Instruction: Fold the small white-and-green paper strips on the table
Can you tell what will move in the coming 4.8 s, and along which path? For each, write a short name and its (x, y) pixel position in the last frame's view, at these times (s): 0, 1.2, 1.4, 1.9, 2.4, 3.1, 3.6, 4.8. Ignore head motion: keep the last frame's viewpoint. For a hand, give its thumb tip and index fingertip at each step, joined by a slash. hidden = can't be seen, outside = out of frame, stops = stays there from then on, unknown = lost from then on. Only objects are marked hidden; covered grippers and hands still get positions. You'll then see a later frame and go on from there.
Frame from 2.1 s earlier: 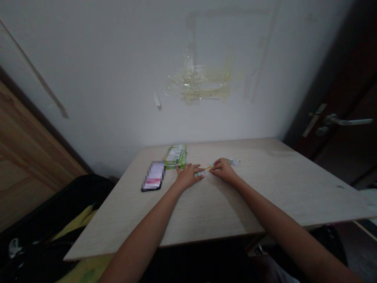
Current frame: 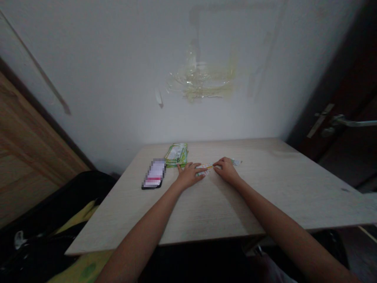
right hand: (214, 167)/(213, 166) (212, 173)/(209, 173) (210, 174)/(208, 173) (210, 172)/(209, 173) stops

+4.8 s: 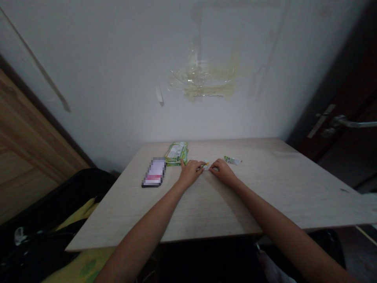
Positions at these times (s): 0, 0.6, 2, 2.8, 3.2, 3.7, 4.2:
right hand: (211, 169)/(211, 170) (210, 169)/(211, 169) (210, 171)/(207, 171) (209, 171)/(205, 168) (209, 171)/(204, 169) stops

